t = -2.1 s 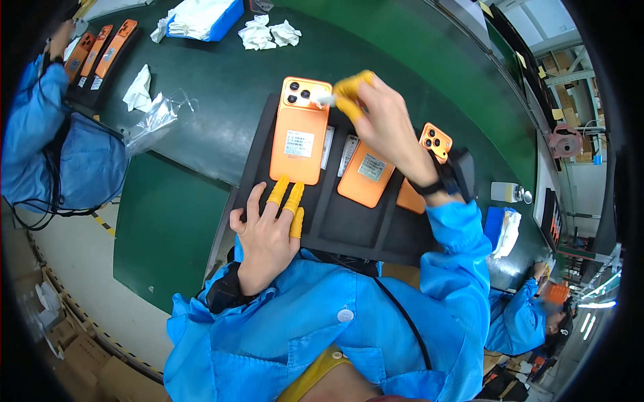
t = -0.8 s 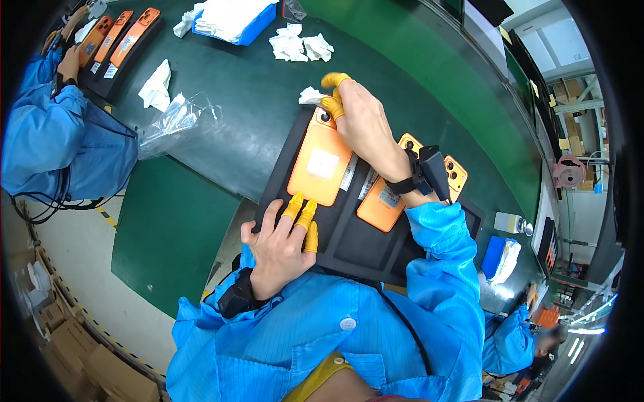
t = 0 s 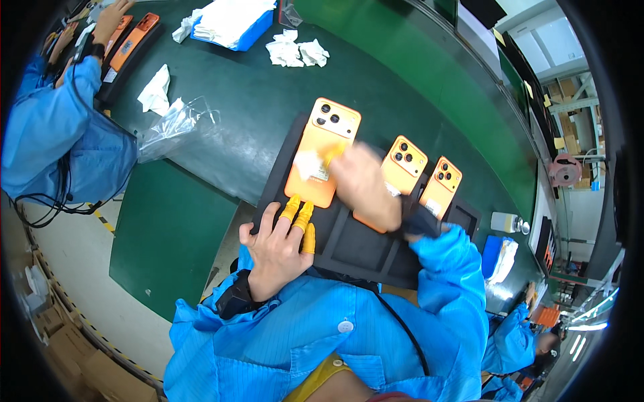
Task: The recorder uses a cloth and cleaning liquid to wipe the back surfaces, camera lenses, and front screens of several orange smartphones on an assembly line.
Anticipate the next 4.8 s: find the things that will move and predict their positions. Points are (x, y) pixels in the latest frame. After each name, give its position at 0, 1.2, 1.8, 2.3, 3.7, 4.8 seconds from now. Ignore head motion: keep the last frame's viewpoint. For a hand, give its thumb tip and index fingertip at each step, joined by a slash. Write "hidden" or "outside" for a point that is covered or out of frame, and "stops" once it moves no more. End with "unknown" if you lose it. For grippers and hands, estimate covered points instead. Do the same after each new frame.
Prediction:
white cleaning cloth: (309, 164) (319, 98) (281, 208) (370, 221) (410, 252) (501, 219)
left hand: (303, 231)/(297, 224) (303, 230)/(300, 223) (299, 232)/(296, 229) (342, 237)/(343, 200) (409, 238)/(409, 235) (372, 254)/(381, 238)
right hand: (336, 172)/(331, 163) (345, 115)/(336, 99) (305, 218)/(299, 210) (386, 220)/(373, 208) (419, 259)/(416, 247) (497, 234)/(504, 219)

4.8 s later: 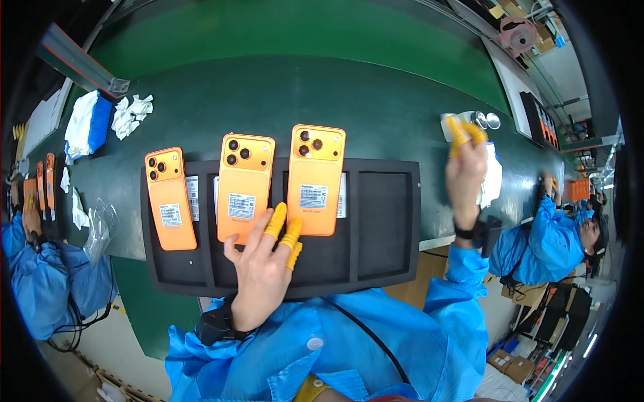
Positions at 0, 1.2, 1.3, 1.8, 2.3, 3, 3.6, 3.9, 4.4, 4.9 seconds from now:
white cleaning cloth: (450, 127) (333, 143) (321, 151) (336, 154) (324, 142) (337, 153) (334, 134) (352, 146) (349, 146) (343, 162)
left hand: (291, 252)/(289, 232) (297, 251)/(297, 248) (296, 250)/(296, 247) (297, 250)/(297, 245) (295, 250)/(294, 247) (294, 248)/(296, 244) (294, 250)/(292, 247) (295, 249)/(293, 248) (294, 249)/(292, 246) (294, 247)/(292, 241)
right hand: (456, 147)/(453, 124) (343, 172)/(331, 151) (338, 183)/(323, 163) (349, 183)/(333, 162) (337, 173)/(323, 152) (348, 182)/(335, 163) (344, 159)/(332, 143) (361, 171)/(351, 154) (355, 174)/(344, 155) (351, 185)/(340, 166)

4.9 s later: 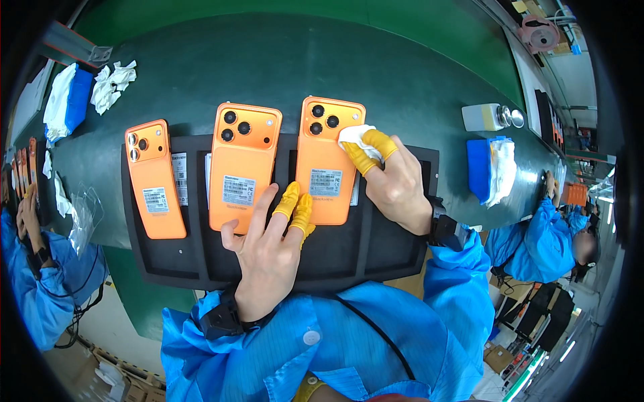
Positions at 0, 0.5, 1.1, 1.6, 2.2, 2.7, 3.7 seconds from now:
white cleaning cloth: (356, 139) (500, 114) (484, 95) (264, 126) (268, 141) (260, 139) (279, 142)
left hand: (297, 230)/(295, 224) (225, 237)/(191, 204) (262, 242)/(239, 210) (265, 251)/(245, 230) (260, 248)/(246, 236) (262, 248)/(246, 225) (260, 249)/(246, 226)
right hand: (363, 164)/(353, 143) (492, 138)/(494, 117) (485, 125)/(480, 97) (281, 152)/(265, 137) (284, 166)/(272, 149) (284, 170)/(265, 152) (294, 167)/(276, 148)

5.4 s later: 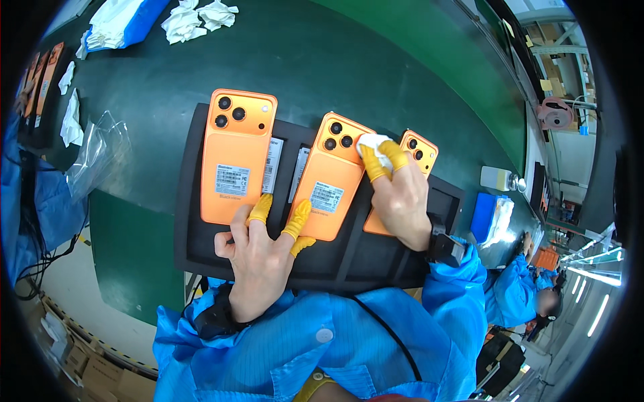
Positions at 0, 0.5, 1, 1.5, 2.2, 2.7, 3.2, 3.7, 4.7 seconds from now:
white cleaning cloth: (372, 145) (367, 135) (354, 158) (346, 138) (372, 140) (493, 168) (496, 166) (290, 107) (295, 131)
left hand: (298, 240)/(287, 229) (294, 236)/(289, 220) (295, 241)/(289, 212) (296, 239)/(289, 209) (295, 240)/(290, 210) (294, 235)/(298, 202) (269, 224)/(260, 188) (271, 230)/(254, 202) (276, 233)/(261, 214)
right hand: (373, 174)/(367, 151) (372, 166)/(368, 147) (358, 190)/(353, 170) (352, 171)/(345, 150) (369, 171)/(368, 152) (486, 191)/(491, 176) (492, 189)/(495, 165) (303, 142)/(292, 124) (310, 165)/(294, 137)

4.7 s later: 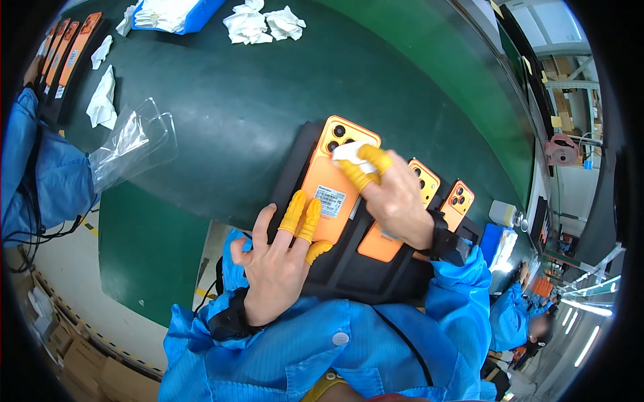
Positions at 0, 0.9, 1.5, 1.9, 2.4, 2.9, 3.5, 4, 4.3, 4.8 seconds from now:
white cleaning cloth: (350, 155) (331, 149) (360, 125) (373, 165) (345, 170) (371, 230) (364, 240) (366, 237) (381, 236) (367, 230)
left hand: (313, 247)/(303, 227) (310, 241)/(305, 214) (311, 243)/(298, 222) (311, 242)/(300, 213) (299, 238)/(289, 203) (356, 251)/(356, 223) (330, 225)/(345, 213) (341, 216)/(360, 210) (362, 247)/(367, 224) (348, 226)/(348, 197)
right hand: (359, 188)/(350, 161) (347, 190)/(338, 170) (365, 157)/(363, 140) (371, 200)/(367, 179) (354, 205)/(343, 180) (392, 252)/(376, 219) (390, 235)/(383, 206) (372, 261)/(382, 246) (411, 234)/(400, 225) (395, 225)/(397, 186)

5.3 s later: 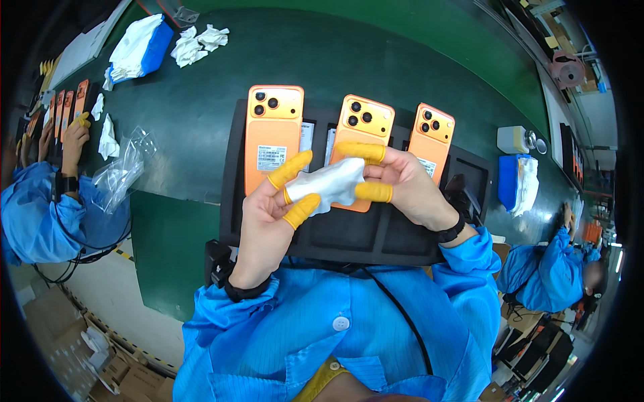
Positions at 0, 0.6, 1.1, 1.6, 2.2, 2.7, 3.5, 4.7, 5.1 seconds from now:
white cleaning cloth: (327, 185) (413, 206) (531, 144) (430, 126) (428, 135) (427, 144) (426, 144) (439, 133) (432, 148)
left hand: (316, 199)/(302, 153) (365, 248)/(364, 233) (359, 273)/(360, 255) (371, 242)/(366, 227) (366, 243)/(367, 225) (369, 239)/(363, 234) (368, 239)/(369, 224) (367, 237)/(361, 234) (365, 239)/(363, 226)
right hand: (354, 187)/(340, 147) (408, 196)/(398, 187) (527, 158)/(528, 147) (430, 158)/(428, 138) (428, 169)/(426, 150) (428, 177)/(424, 157) (427, 175)/(425, 157) (436, 162)/(435, 143) (431, 181)/(428, 159)

